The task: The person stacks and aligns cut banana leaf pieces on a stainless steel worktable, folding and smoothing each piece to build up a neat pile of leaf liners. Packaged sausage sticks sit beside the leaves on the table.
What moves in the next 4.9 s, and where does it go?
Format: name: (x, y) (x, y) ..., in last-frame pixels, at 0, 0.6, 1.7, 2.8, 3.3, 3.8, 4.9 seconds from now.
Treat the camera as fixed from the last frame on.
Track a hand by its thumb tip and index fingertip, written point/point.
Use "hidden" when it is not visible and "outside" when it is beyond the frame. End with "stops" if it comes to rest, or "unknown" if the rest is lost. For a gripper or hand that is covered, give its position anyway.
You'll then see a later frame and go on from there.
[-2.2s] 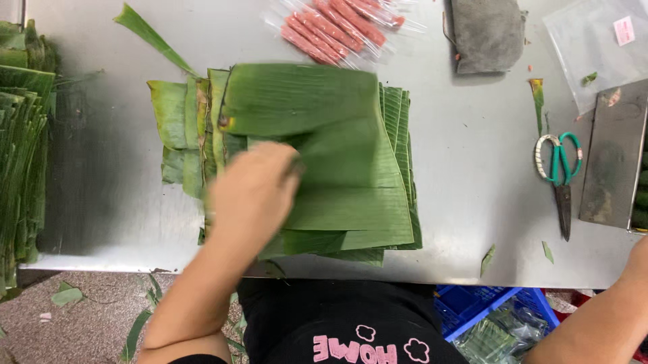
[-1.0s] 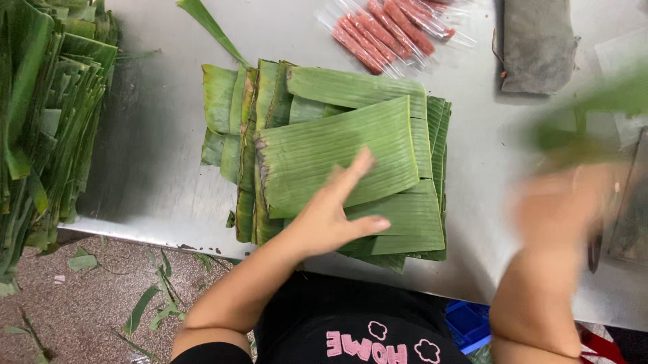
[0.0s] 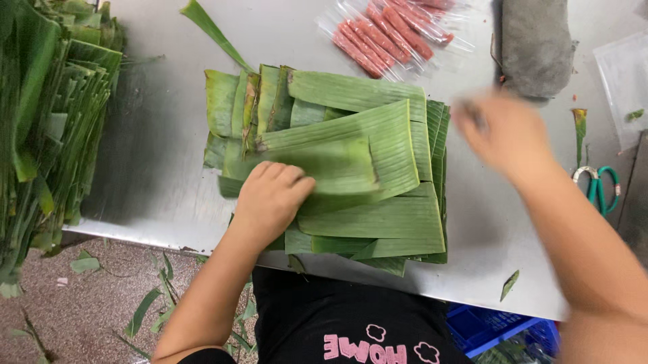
wide banana leaf piece: (359, 147) (375, 149) (350, 152) (403, 160) (464, 227) hidden hidden
glossy banana leaf piece: (304, 170) (316, 194) hidden hidden hidden hidden hidden
bunch of banana leaf strips: (349, 92) (349, 92) (349, 92) (349, 92) (349, 92) (349, 92) (310, 141)
left hand: (303, 190)/(315, 175) (337, 224)/(344, 207) (323, 182)/(316, 162) (353, 186)/(345, 136) (414, 228)/(428, 207) (365, 225)/(365, 213) (263, 176)/(267, 159)
right hand: (458, 116)/(468, 113) (395, 206)/(387, 193) (371, 186)/(394, 125) (434, 152)/(439, 119) (480, 230)/(463, 205) outside (439, 150)/(432, 129)

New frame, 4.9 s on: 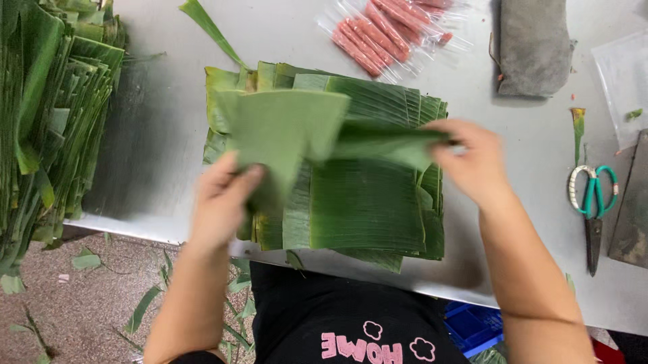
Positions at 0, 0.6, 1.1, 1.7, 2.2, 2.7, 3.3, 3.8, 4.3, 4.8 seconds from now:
bunch of banana leaf strips: (299, 131) (236, 136) (131, 137) (296, 157) (325, 156) (312, 130) (356, 180) (365, 194) (375, 185) hidden
broad ribbed banana leaf sheet: (364, 197) (368, 163) (462, 127) (411, 164) (411, 164) (411, 164) (411, 164) (411, 164) (381, 127) (360, 120)
left hand: (258, 170)/(262, 153) (235, 160)/(212, 137) (103, 169)/(79, 148) (294, 158)/(293, 139) (338, 177)/(341, 163) (343, 186)/(340, 165) (334, 191)/(367, 166) (338, 215)/(351, 201) (341, 191)/(340, 187) (313, 183)/(315, 176)
right hand: (432, 147)/(425, 126) (394, 162)/(418, 148) (434, 176)/(413, 162) (384, 211)/(380, 184) (411, 231)/(389, 217) (426, 244)/(419, 202) (454, 188)/(457, 177) (451, 39)/(461, 38) (397, 196)/(409, 178) (389, 189)/(383, 174)

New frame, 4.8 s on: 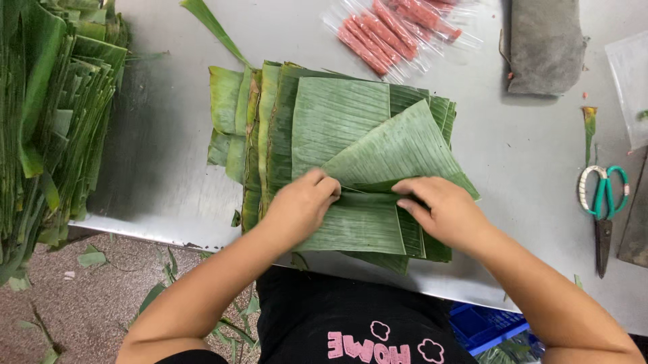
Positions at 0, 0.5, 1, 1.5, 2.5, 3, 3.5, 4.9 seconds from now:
broad ribbed banana leaf sheet: (390, 162) (394, 157) (377, 169) (376, 154) (496, 233) hidden hidden hidden
large glossy banana leaf sheet: hidden hidden hidden hidden hidden hidden outside (357, 160)
left hand: (333, 201)/(334, 194) (329, 190)/(338, 168) (332, 180)/(330, 174) (329, 162)/(329, 157) (408, 240)/(420, 210) (370, 236)/(368, 172) outside (297, 244)/(298, 215)
right hand: (405, 208)/(400, 192) (387, 200)/(415, 143) (408, 167)/(402, 151) (415, 155)/(412, 125) (479, 220)/(464, 198) (607, 284)/(622, 273) (412, 215)/(409, 183) (398, 224)/(393, 199)

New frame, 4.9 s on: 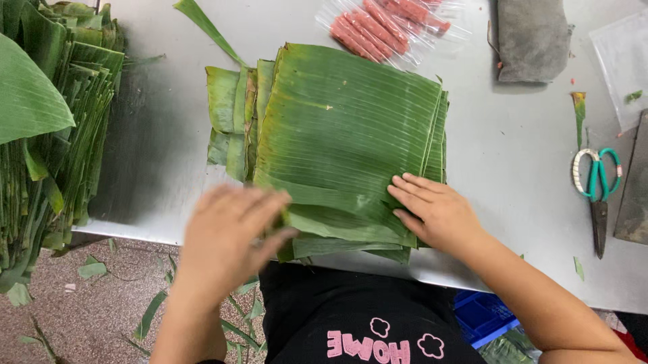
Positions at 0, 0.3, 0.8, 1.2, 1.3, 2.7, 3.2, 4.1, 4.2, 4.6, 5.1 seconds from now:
large glossy banana leaf sheet: (349, 136) (361, 136) (343, 154) (346, 163) (344, 162) (367, 130) (367, 130) (339, 174) (335, 173) (327, 159) (338, 171)
rectangular banana leaf strip: hidden hidden (373, 84) (538, 56) (608, 44) (330, 194) (334, 177) hidden hidden hidden hidden
wrapped pink sausage stick: hidden hidden hidden (384, 18) (384, 18) (383, 18) (348, 194) hidden hidden hidden hidden
left hand: (291, 234)/(291, 203) (355, 255)/(361, 232) (357, 202)/(361, 165) (354, 195)/(333, 147) (365, 205)/(339, 149) (310, 228)/(309, 196) (338, 231)/(349, 212) (304, 226)/(314, 203) (298, 215)/(308, 193) (297, 188)/(298, 177) (296, 198)/(302, 185)
right hand: (396, 212)/(390, 186) (453, 174)/(448, 163) (441, 110)/(427, 113) unknown

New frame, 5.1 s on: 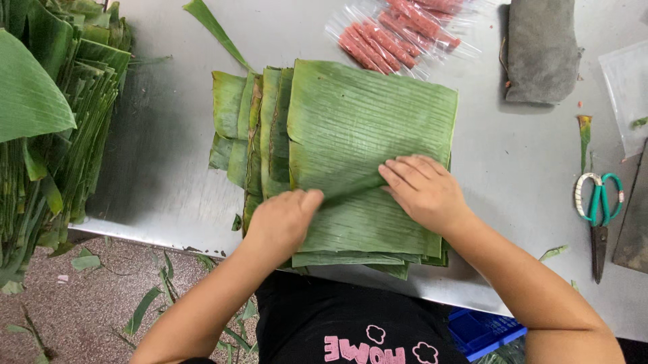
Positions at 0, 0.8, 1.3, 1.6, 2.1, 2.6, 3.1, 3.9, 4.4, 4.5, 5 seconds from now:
large glossy banana leaf sheet: (352, 188) (419, 198) (475, 232) hidden hidden hidden hidden hidden hidden hidden hidden
large pale banana leaf sheet: (370, 147) (370, 147) (370, 147) (370, 147) (370, 147) (370, 147) (374, 155) (382, 162) (355, 156) (364, 150) (364, 150)
narrow pale banana leaf piece: hidden hidden hidden hidden hidden hidden hidden hidden (314, 142) (314, 183) (306, 173)
left hand: (303, 206)/(310, 193) (378, 220)/(366, 182) (403, 262)/(415, 220) (357, 267)/(383, 226) (365, 268)/(369, 214) (357, 257)/(365, 217) (354, 237)/(361, 220) (358, 235)/(365, 183) (356, 195)/(351, 157) (308, 171)/(327, 159) (256, 168)/(264, 147)
right hand: (390, 187)/(381, 167) (419, 210)/(429, 169) (488, 229)/(494, 209) outside (492, 219)/(535, 186) (509, 162)/(517, 138) (504, 268)/(522, 243) (489, 165)/(481, 160) (401, 243)/(388, 212) (391, 243)/(384, 210) (509, 312)/(504, 302)

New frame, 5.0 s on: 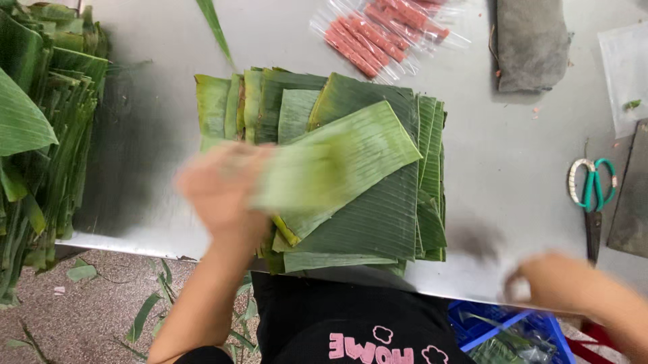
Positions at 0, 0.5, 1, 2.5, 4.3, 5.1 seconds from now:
large pale banana leaf sheet: (354, 157) (354, 157) (373, 165) (348, 170) hidden hidden
narrow pale banana leaf piece: (299, 174) (317, 188) (299, 202) hidden hidden hidden
dark yellow-edged banana leaf sheet: (364, 197) (364, 197) (364, 197) (364, 197) (364, 197) (336, 168)
left hand: (247, 170)/(253, 149) (310, 231)/(317, 193) (345, 233)/(353, 216) (297, 193)/(304, 182) (354, 262)/(354, 240) (322, 213)/(309, 159)
right hand: (508, 302)/(503, 292) (392, 1)/outside (371, 248)/(363, 209) (388, 169)/(383, 149) unknown

